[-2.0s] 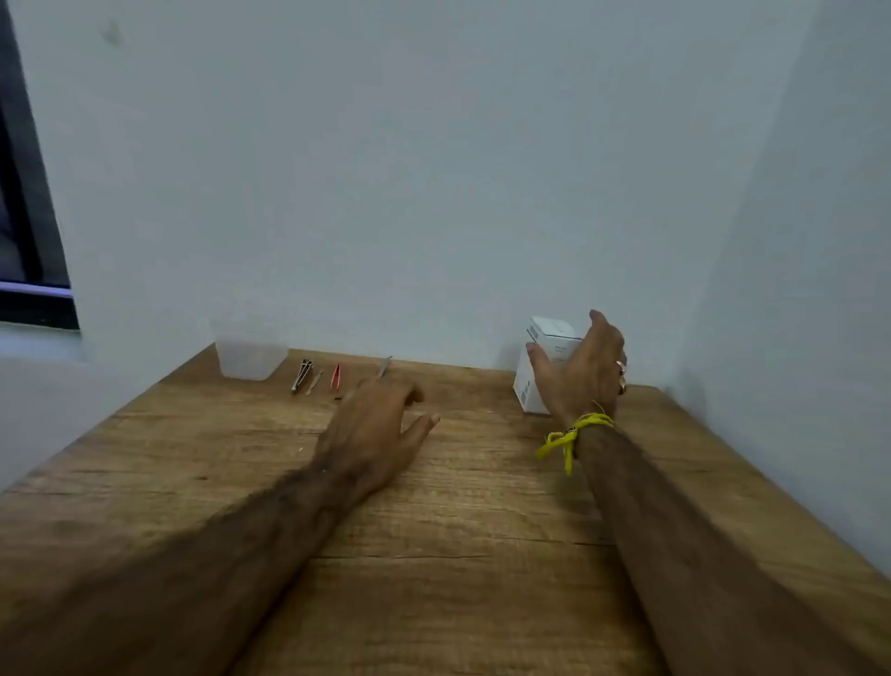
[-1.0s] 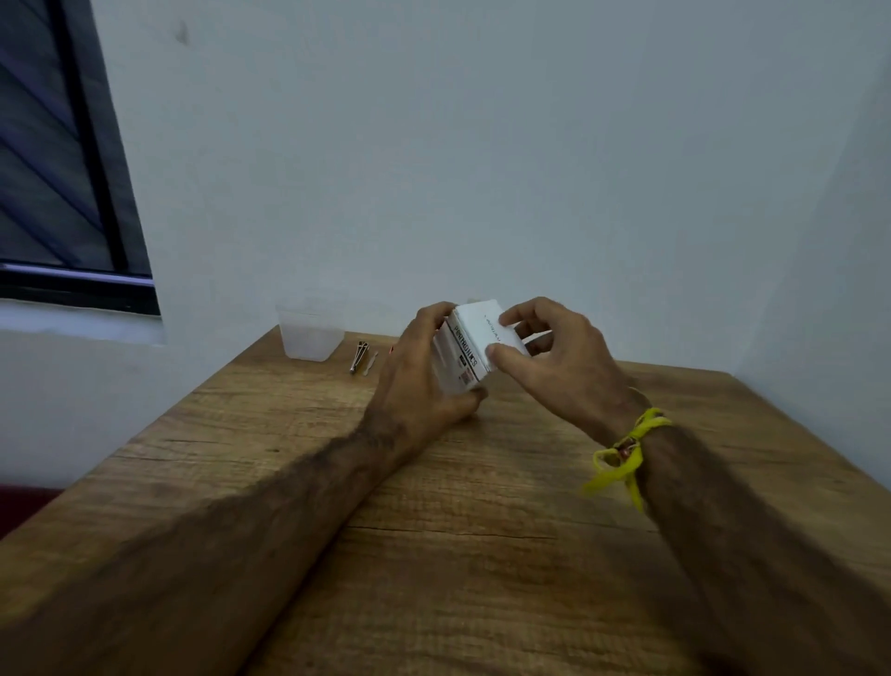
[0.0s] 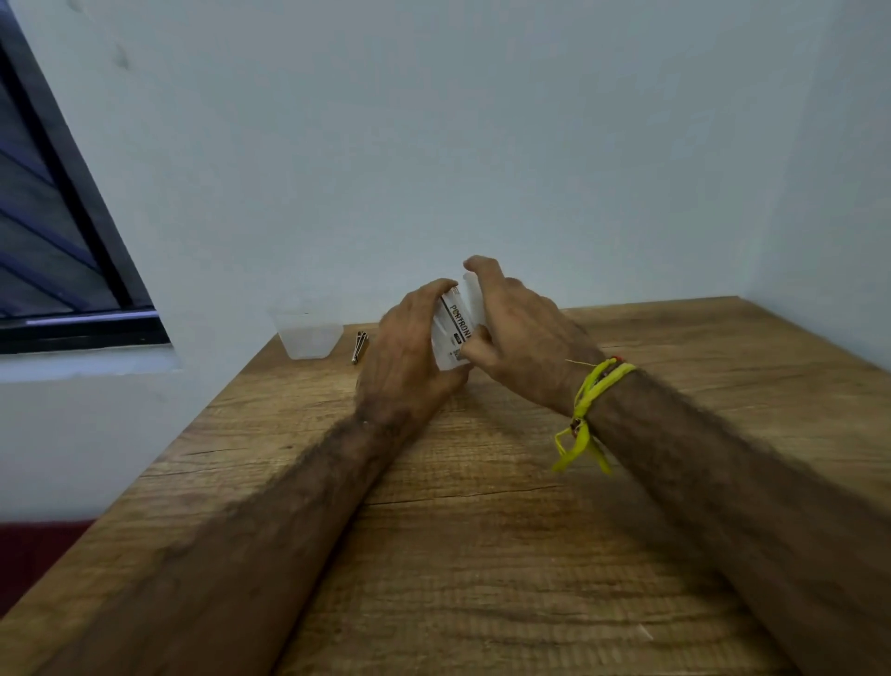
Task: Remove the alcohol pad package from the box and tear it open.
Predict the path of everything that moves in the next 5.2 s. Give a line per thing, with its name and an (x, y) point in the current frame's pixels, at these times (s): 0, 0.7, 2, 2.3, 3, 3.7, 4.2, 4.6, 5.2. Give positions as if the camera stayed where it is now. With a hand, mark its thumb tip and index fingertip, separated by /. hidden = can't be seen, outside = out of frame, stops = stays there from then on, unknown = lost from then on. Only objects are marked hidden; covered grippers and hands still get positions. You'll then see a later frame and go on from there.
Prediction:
white cardboard box: (457, 326) (462, 321) (472, 336) (479, 348) (466, 337) (459, 324) (459, 326) (451, 311) (444, 309)
green alcohol pad packet: hidden hidden hidden hidden hidden (547, 278) (504, 339) (501, 322) hidden
left hand: (474, 359)/(444, 285) (464, 363)/(439, 281) (465, 371)/(471, 281) (476, 377)/(484, 291) (479, 369)/(468, 279) (472, 350)/(428, 268) (480, 357)/(442, 271) (472, 353)/(425, 263) (477, 349)/(416, 249)
right hand: (472, 331)/(466, 266) (531, 288)/(499, 248) (489, 298)/(475, 296) (491, 315)/(484, 325) (493, 308)/(474, 301) (553, 259)/(549, 277) (472, 299)/(484, 297) (479, 262)/(474, 293) (464, 298)/(472, 279)

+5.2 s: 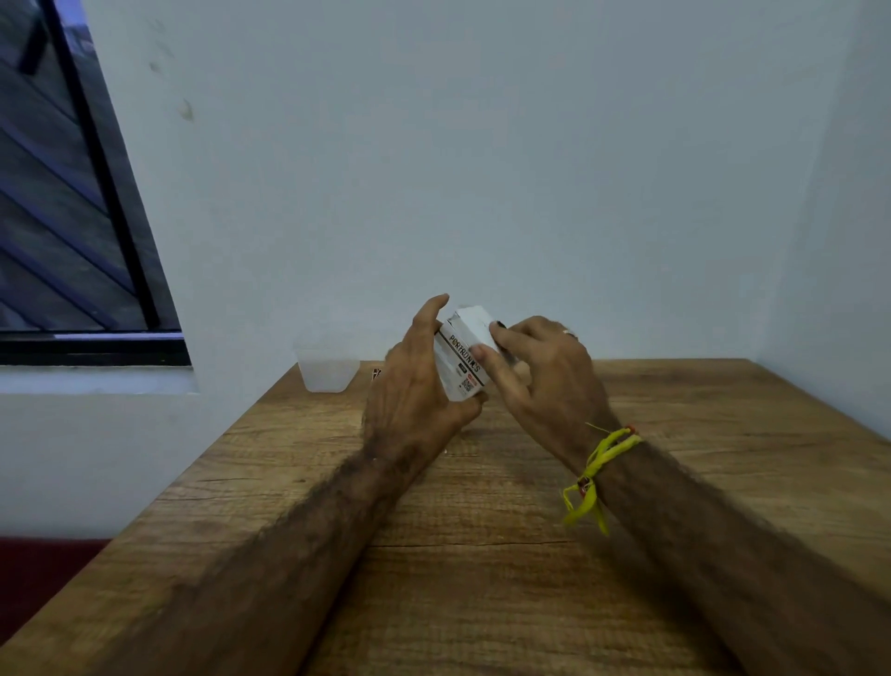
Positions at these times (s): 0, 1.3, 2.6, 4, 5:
white cardboard box: (464, 354) (519, 336) (579, 334) stops
green alcohol pad packet: hidden (620, 337) (488, 350) (441, 401) (432, 407)
left hand: (492, 394)/(440, 296) (539, 349)/(492, 296) (510, 411)/(448, 295) (453, 425)/(434, 370) (454, 420)/(423, 374)
right hand: (483, 345)/(490, 327) (636, 327)/(631, 317) (504, 330)/(500, 320) (453, 395)/(449, 385) (443, 403)/(438, 399)

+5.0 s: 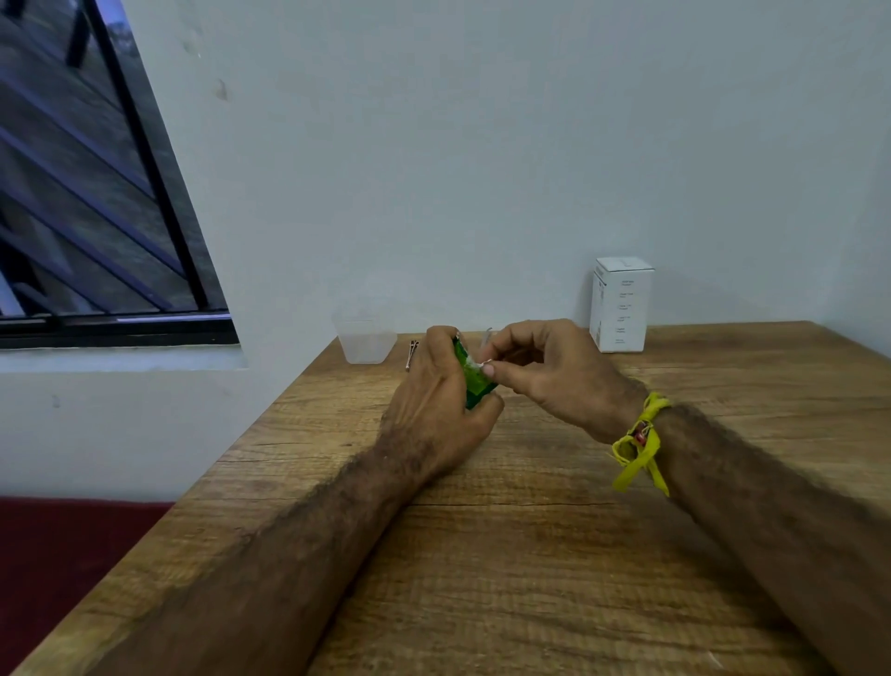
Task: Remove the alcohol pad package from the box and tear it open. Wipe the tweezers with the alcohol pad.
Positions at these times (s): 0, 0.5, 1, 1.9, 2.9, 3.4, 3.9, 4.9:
green alcohol pad packet: (473, 374) (471, 374) (465, 377) (461, 373) (365, 408) stops
white alcohol pad: (477, 365) (487, 349) (508, 331) (525, 338) (536, 350) (545, 342) (556, 337) (509, 355)
silver metal tweezers: hidden hidden hidden hidden (486, 342) (486, 342) (476, 350) (457, 366)
left hand: (495, 388)/(462, 342) (492, 385)/(461, 340) (497, 380)/(465, 350) (460, 388)/(444, 356) (502, 429)/(492, 430) (467, 358)/(461, 366) (485, 334)/(476, 328) (481, 362)/(483, 374)
right hand: (484, 370)/(479, 365) (501, 335)/(494, 335) (525, 330)/(523, 318) (518, 338)/(524, 333) (540, 339)/(541, 346) (548, 330)/(550, 335) (560, 324)/(561, 331) (511, 357)/(509, 358)

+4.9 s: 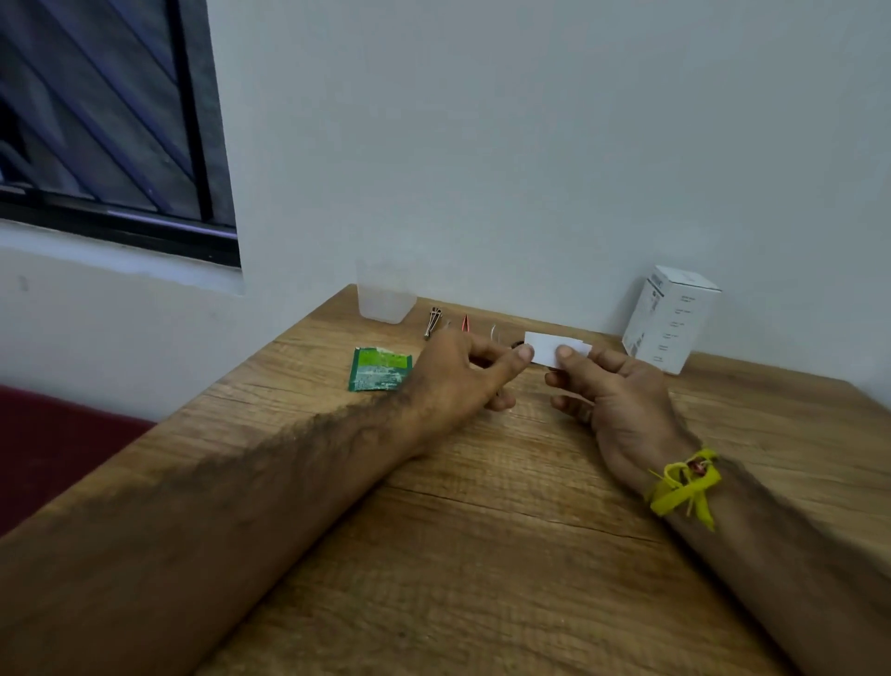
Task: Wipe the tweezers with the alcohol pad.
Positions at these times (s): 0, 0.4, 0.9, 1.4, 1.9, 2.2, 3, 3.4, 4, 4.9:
white alcohol pad: (554, 350) (534, 363) (541, 362) (541, 365) (567, 353) (565, 348) (543, 344) (547, 340) (537, 341) (539, 341)
silver metal tweezers: (493, 348) (496, 371) (502, 358) (506, 354) (518, 375) (529, 379) (529, 377) (529, 378) (524, 380) (529, 392)
left hand: (526, 351)/(522, 364) (521, 365)/(517, 371) (521, 358)/(527, 358) (525, 363)/(526, 364) (518, 392)/(509, 342) (533, 405)/(533, 387) (535, 396)/(537, 382) (536, 390)/(541, 378) (534, 388)/(536, 375) (530, 395)/(546, 388)
right hand: (557, 352)/(553, 353) (540, 365)/(525, 361) (534, 366)/(527, 358) (535, 366)/(525, 360) (562, 353)/(562, 352) (562, 344)/(563, 341) (547, 346)/(543, 345) stops

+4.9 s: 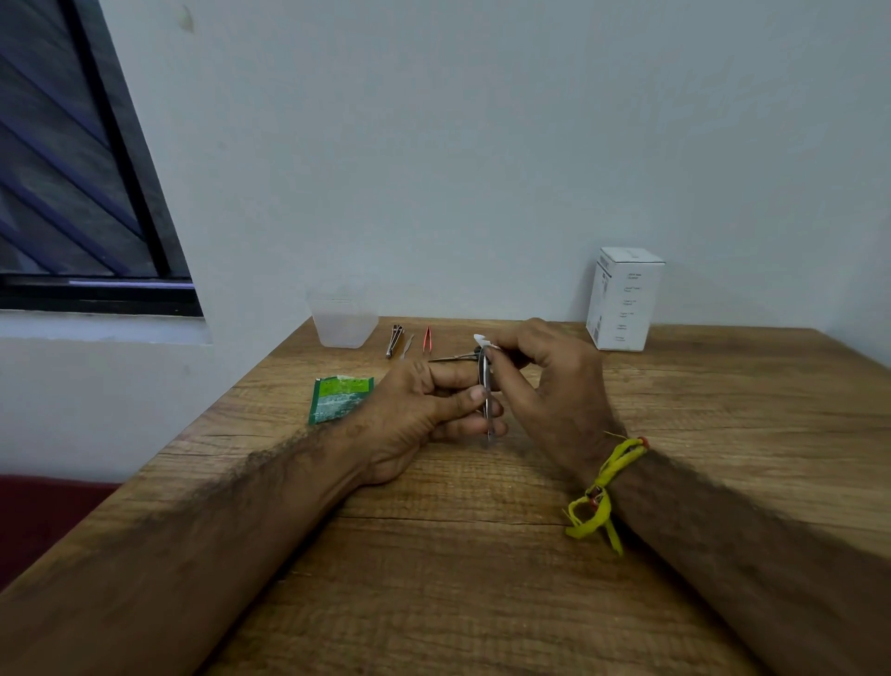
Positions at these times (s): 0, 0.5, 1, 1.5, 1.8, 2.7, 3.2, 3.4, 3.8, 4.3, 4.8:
white alcohol pad: (484, 343) (479, 343) (486, 343) (479, 344) (479, 350) (471, 360) (464, 371) (462, 368) (464, 377) (460, 384) (457, 390)
silver metal tweezers: (486, 394) (481, 390) (486, 390) (482, 392) (484, 394) (473, 381) (466, 375) (464, 372) (463, 368) stops
left hand: (484, 398)/(501, 388) (476, 390)/(493, 379) (480, 394)/(498, 379) (478, 389)/(495, 374) (476, 393)/(496, 377) (465, 383)/(481, 371) (466, 378)/(478, 364) (462, 377)/(475, 365) (458, 376)/(471, 364) stops
right hand: (495, 346)/(489, 342) (491, 349)/(484, 340) (495, 349)/(488, 336) (492, 353)/(482, 339) (489, 359)/(480, 347) (481, 369)/(471, 359) (476, 377)/(463, 364) (475, 375)/(462, 365) (476, 383)/(463, 375) (472, 393)/(460, 383) (470, 400)/(455, 393)

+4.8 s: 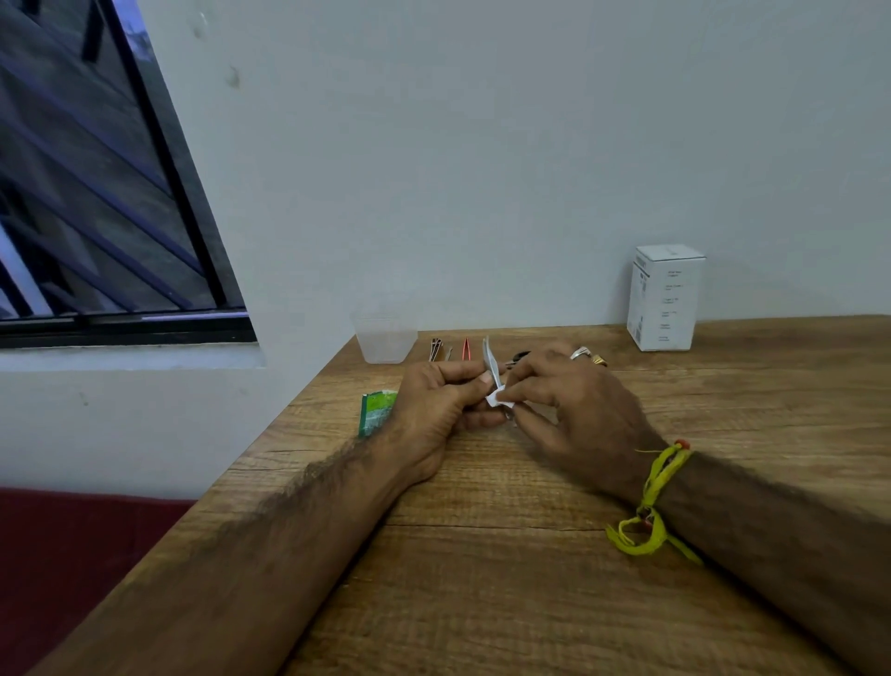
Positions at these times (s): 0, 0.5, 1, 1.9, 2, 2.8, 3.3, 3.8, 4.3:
white alcohol pad: (498, 399) (497, 406) (500, 411) (536, 359) (534, 362) (530, 351) (519, 358) stops
silver metal tweezers: (497, 379) (489, 374) (488, 373) (520, 391) (519, 397) (525, 401) (525, 405) stops
left hand: (492, 385)/(505, 374) (483, 379)/(495, 369) (481, 374)/(477, 352) (513, 390)/(514, 377) (521, 393)/(515, 378) (525, 394)/(533, 392) (524, 396)/(534, 392) (520, 404)/(534, 396) (515, 401)/(530, 389)
right hand: (512, 408)/(497, 401) (511, 419)/(497, 411) (508, 414)/(503, 407) (533, 360)/(530, 355) (533, 361)/(530, 356) (542, 350)/(534, 346) (533, 366)/(522, 357) (532, 370)/(519, 362) (531, 375)/(517, 368)

